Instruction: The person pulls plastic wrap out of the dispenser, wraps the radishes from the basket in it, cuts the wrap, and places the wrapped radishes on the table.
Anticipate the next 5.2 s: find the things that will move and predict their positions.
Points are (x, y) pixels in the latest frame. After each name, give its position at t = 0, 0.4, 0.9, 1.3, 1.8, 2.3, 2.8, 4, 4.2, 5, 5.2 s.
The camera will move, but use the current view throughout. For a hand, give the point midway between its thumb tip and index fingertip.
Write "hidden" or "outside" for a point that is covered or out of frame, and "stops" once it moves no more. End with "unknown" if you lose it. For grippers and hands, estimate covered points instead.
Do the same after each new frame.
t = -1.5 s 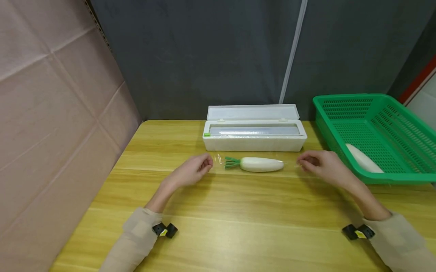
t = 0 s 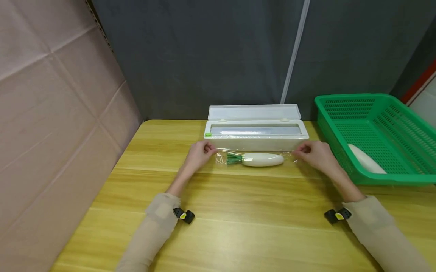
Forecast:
left hand: (216, 151) (216, 151) (216, 150) (216, 150) (216, 150) (215, 151) (214, 149) (213, 132) (215, 132) stops
right hand: (296, 154) (296, 150) (297, 150) (297, 151) (297, 151) (295, 151) (297, 149) (288, 138) (282, 136) (246, 135) (236, 134)

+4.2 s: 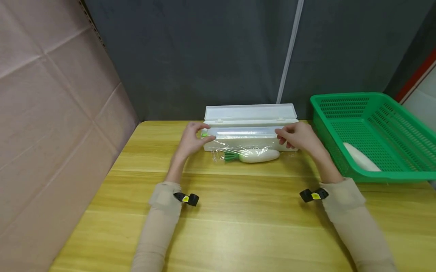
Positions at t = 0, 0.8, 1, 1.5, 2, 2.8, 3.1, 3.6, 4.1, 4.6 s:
right hand: (279, 136) (242, 135) (233, 134) (214, 132) (205, 133) (203, 135) (205, 133) stops

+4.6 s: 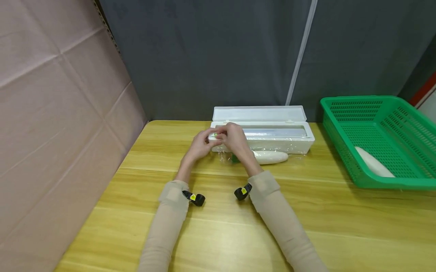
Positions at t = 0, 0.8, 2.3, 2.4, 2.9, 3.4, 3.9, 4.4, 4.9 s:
small green slide cutter: (216, 135) (217, 135) (244, 137) (245, 136) (249, 136) (254, 136) (255, 136) stops
right hand: (216, 134) (219, 134) (243, 135) (244, 135) (249, 135) (255, 135) (257, 135) stops

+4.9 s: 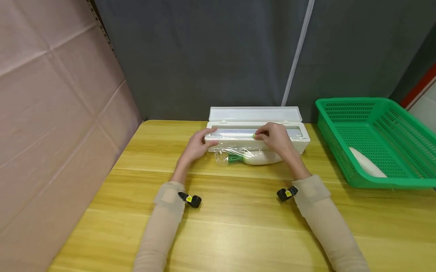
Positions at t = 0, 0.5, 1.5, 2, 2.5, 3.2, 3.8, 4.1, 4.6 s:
small green slide cutter: (255, 136) (260, 136) (281, 136) (282, 136) (285, 137) (296, 137) (298, 137) stops
right hand: (256, 136) (262, 135) (284, 136) (285, 135) (288, 135) (300, 135) stops

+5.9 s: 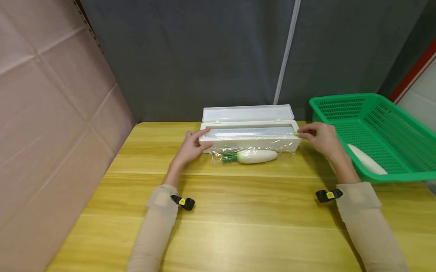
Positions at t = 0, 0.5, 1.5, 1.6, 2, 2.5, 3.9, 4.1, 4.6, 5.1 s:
left hand: (211, 136) (209, 138) (207, 139) (207, 139) (207, 139) (207, 139) (210, 145) (209, 148) (210, 156) (212, 163)
right hand: (301, 133) (301, 132) (293, 135) (294, 135) (296, 134) (295, 134) (296, 139) (296, 142) (296, 149) (293, 153)

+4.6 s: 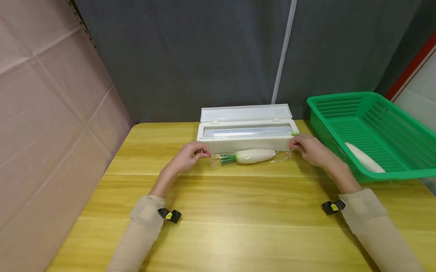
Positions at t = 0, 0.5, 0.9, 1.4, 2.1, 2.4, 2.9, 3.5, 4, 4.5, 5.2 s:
white radish with green leaves: (249, 156) (249, 156) (249, 156) (249, 156) (249, 156) (249, 156) (248, 157) (249, 160) (251, 159) (255, 144) (255, 129)
sheet of clear plastic wrap: (250, 155) (250, 156) (250, 156) (249, 156) (249, 156) (249, 156) (248, 157) (249, 160) (251, 159) (255, 144) (255, 128)
left hand: (208, 157) (210, 163) (211, 165) (212, 163) (215, 157) (220, 156) (225, 158) (225, 162) (224, 162) (225, 148) (220, 131)
right hand: (294, 148) (292, 152) (290, 154) (289, 157) (289, 152) (283, 152) (277, 158) (279, 163) (282, 159) (287, 143) (294, 124)

